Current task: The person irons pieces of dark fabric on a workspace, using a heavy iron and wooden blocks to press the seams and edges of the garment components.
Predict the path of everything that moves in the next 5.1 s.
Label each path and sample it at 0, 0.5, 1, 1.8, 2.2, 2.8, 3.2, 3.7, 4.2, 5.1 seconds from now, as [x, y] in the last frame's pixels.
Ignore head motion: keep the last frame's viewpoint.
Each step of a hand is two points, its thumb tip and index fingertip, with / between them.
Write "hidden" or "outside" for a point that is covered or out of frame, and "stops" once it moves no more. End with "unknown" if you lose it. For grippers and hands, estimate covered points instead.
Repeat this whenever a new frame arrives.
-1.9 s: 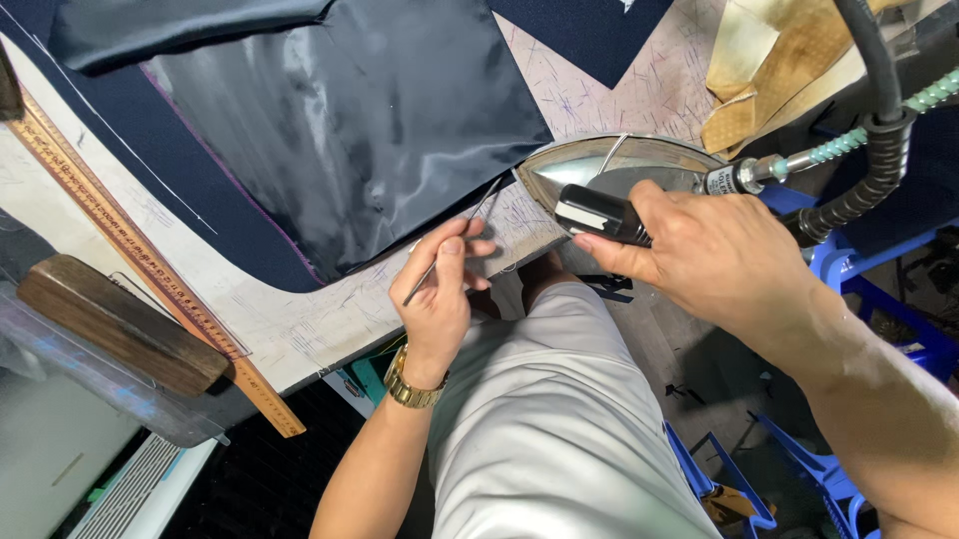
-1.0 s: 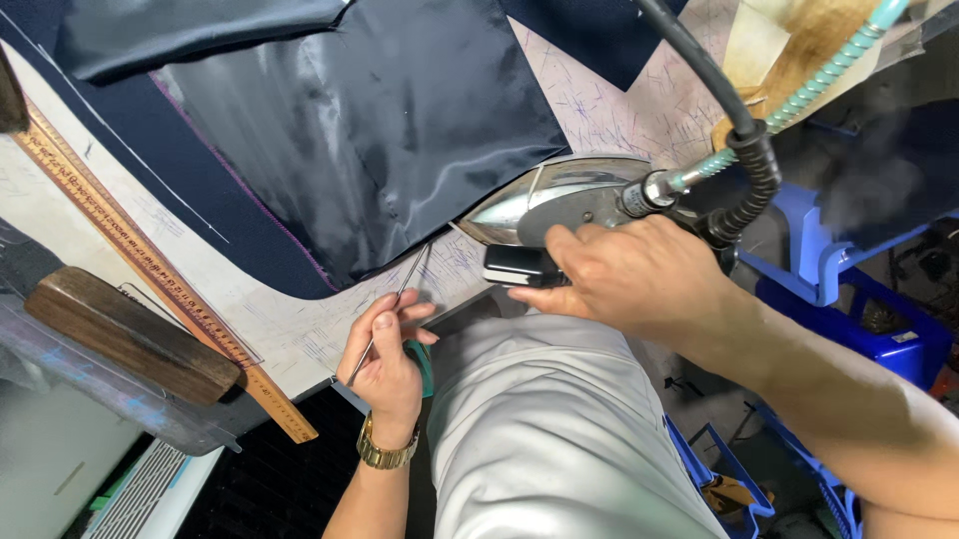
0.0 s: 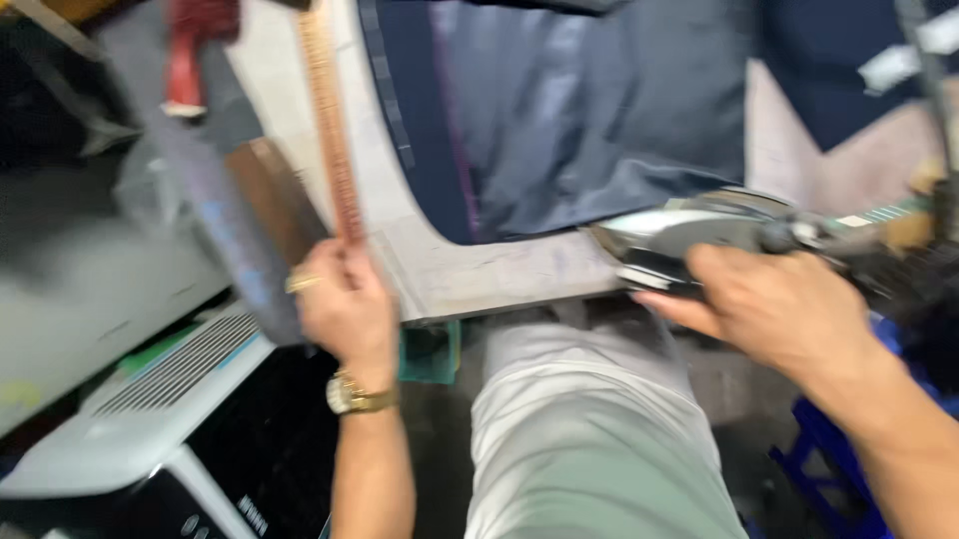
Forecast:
steam iron with black handle: [704, 244] [753, 262] [892, 322] [903, 269] [912, 260] [913, 277] outside outside outside outside
rounded wooden pressing block: [282, 210] [468, 232] [702, 221] [686, 230] [622, 248] [326, 149] [322, 169] [322, 169] [322, 169] [326, 150]
navy jacket panel with satin lining: [577, 112] [577, 112] [577, 112] [577, 112] [577, 112] [577, 112] outside outside outside [589, 49]
left hand: [363, 246]/[350, 241] [448, 260]/[432, 233] [662, 234]/[714, 224] [668, 245]/[722, 232] [623, 266]/[657, 254] [356, 185]/[324, 149] [543, 188]/[542, 163] outside outside [372, 121]/[303, 69]
right hand: [645, 302]/[732, 290] [699, 333]/[781, 307] [882, 375]/[891, 338] [869, 304]/[941, 309] [892, 272]/[943, 274] [903, 266]/[928, 281] outside outside unknown

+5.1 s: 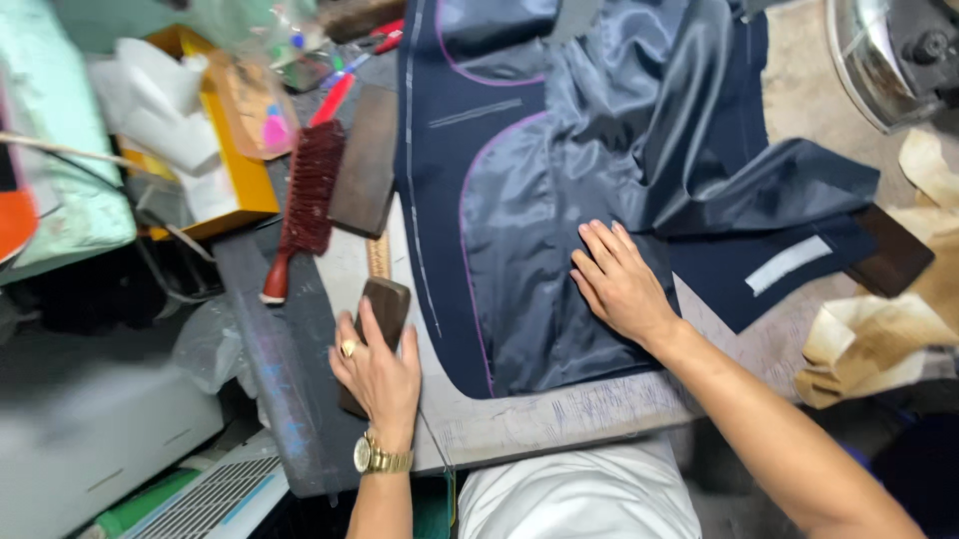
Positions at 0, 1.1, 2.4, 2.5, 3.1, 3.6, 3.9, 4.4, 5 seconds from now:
rounded wooden pressing block: [375, 337] [552, 224] stops
left hand: [414, 322]/[374, 294] [559, 401]/[565, 371] [541, 400]/[550, 386] [540, 404]/[551, 391] [573, 414]/[571, 384] [633, 358]/[644, 337] [665, 280]/[674, 252] [670, 367]/[668, 350] [678, 372]/[671, 365]
right hand: [565, 268]/[569, 248] [658, 397]/[655, 388] [572, 400]/[572, 393] [586, 408]/[585, 401] [663, 415]/[664, 402] [697, 375]/[696, 364] [687, 288]/[685, 276] [780, 321]/[770, 313] [775, 336]/[761, 328]

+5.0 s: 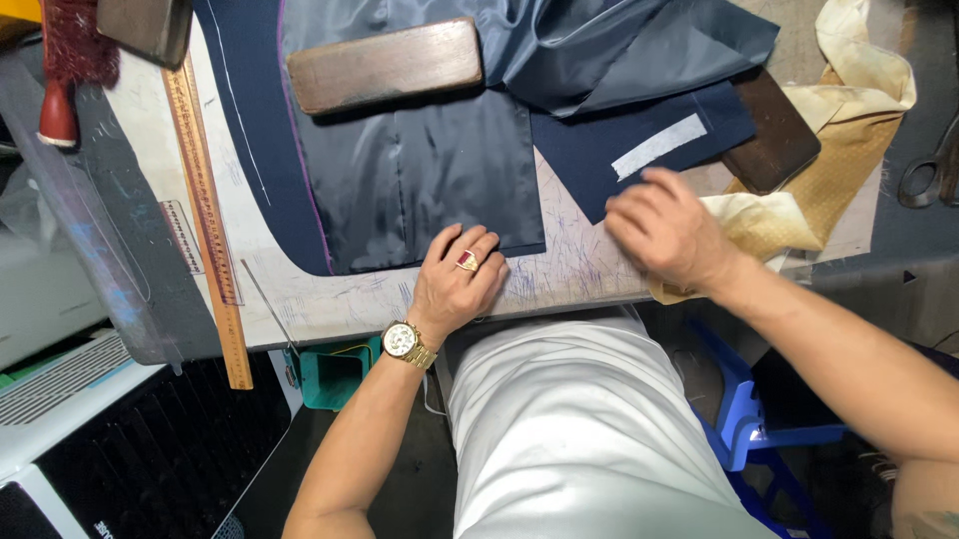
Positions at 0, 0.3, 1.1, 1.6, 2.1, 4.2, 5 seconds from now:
steam iron with black handle: hidden hidden hidden hidden hidden [670, 340] [548, 375]
left hand: [507, 258]/[502, 250] [484, 272]/[484, 262] [504, 237]/[502, 232] [499, 242]/[501, 237] [507, 233]/[514, 224] [512, 246]/[534, 235] [437, 258]/[458, 237]
right hand: [610, 224]/[602, 216] [546, 280]/[546, 272] [531, 236]/[528, 245] [531, 244]/[523, 244] [528, 255]/[524, 250] [691, 300]/[695, 330] [518, 362]/[546, 359]

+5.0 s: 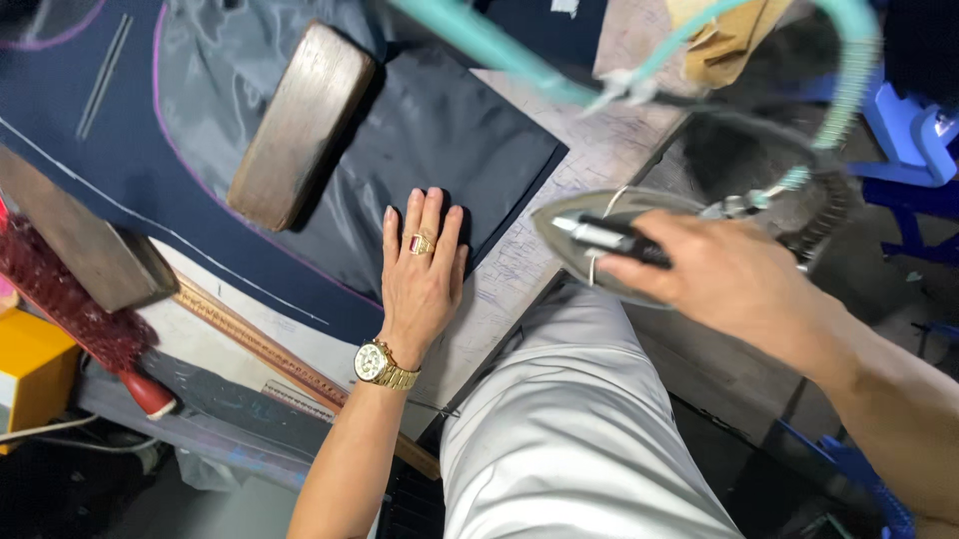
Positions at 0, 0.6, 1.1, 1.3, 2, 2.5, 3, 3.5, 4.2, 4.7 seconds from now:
steam iron with black handle: [637, 244] [612, 253] [600, 211] [577, 217] [662, 249] [662, 225] [619, 193] [616, 256] [645, 235] [583, 223]
left hand: [458, 244]/[457, 210] [444, 247]/[453, 222] [454, 198]/[462, 164] [453, 199]/[460, 162] [469, 259]/[465, 251] [469, 200]/[486, 188] [485, 182]/[496, 161] [483, 184]/[494, 161] [456, 282]/[464, 262] [458, 287]/[462, 265]
right hand: [607, 264]/[634, 238] [597, 302]/[619, 258] [579, 246]/[627, 229] [547, 264]/[601, 242] [646, 294]/[699, 281] [647, 268]/[686, 243] [594, 229]/[647, 212] [581, 303]/[630, 271] [620, 287]/[671, 262] [546, 281]/[600, 255]

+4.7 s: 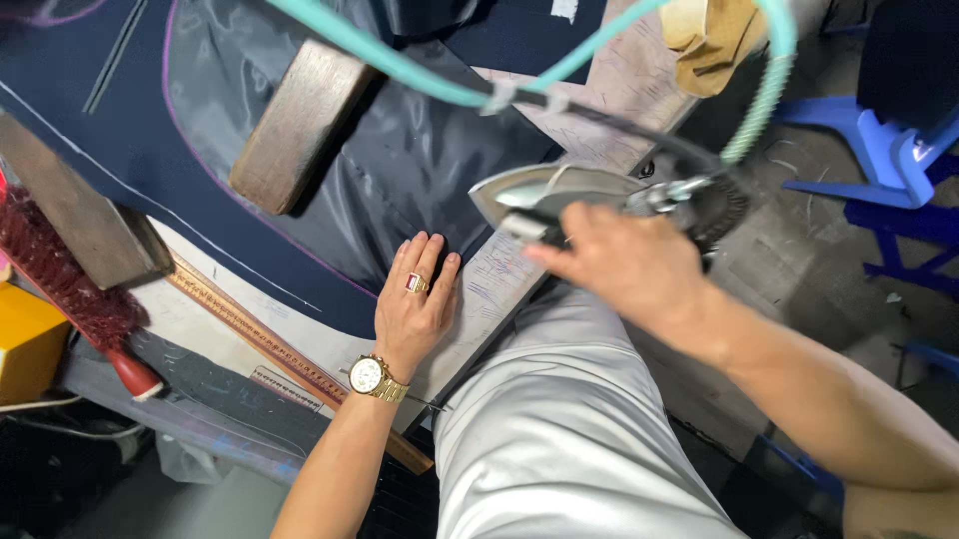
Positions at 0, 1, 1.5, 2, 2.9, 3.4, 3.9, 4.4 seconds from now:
steam iron with black handle: [577, 214] outside hidden hidden hidden hidden hidden hidden
navy jacket panel with satin lining: [367, 150] [367, 150] [367, 150] [367, 150] [387, 182] [386, 185] [381, 183] [379, 174]
left hand: [453, 277]/[459, 254] [521, 227]/[524, 225] [421, 317]/[407, 305] [429, 317]/[421, 300] [443, 278]/[436, 272] [440, 280]/[436, 280] [447, 279]/[436, 278] [428, 251]/[423, 227]
right hand: [539, 269]/[591, 246] outside unknown

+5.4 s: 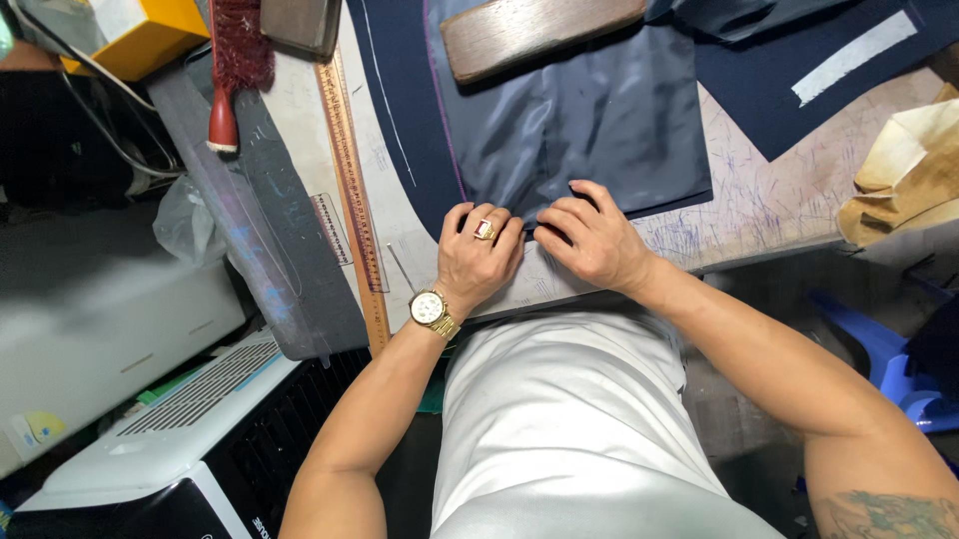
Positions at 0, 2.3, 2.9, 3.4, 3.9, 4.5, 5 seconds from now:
steam iron with black handle: hidden outside [777, 157] [644, 356] [593, 321] [585, 344] [592, 356]
left hand: [524, 229]/[521, 222] [542, 207]/[562, 179] [542, 197]/[568, 186] [533, 230]/[566, 213] [534, 218]/[568, 204] [532, 218]/[566, 204] [554, 216]/[574, 209]

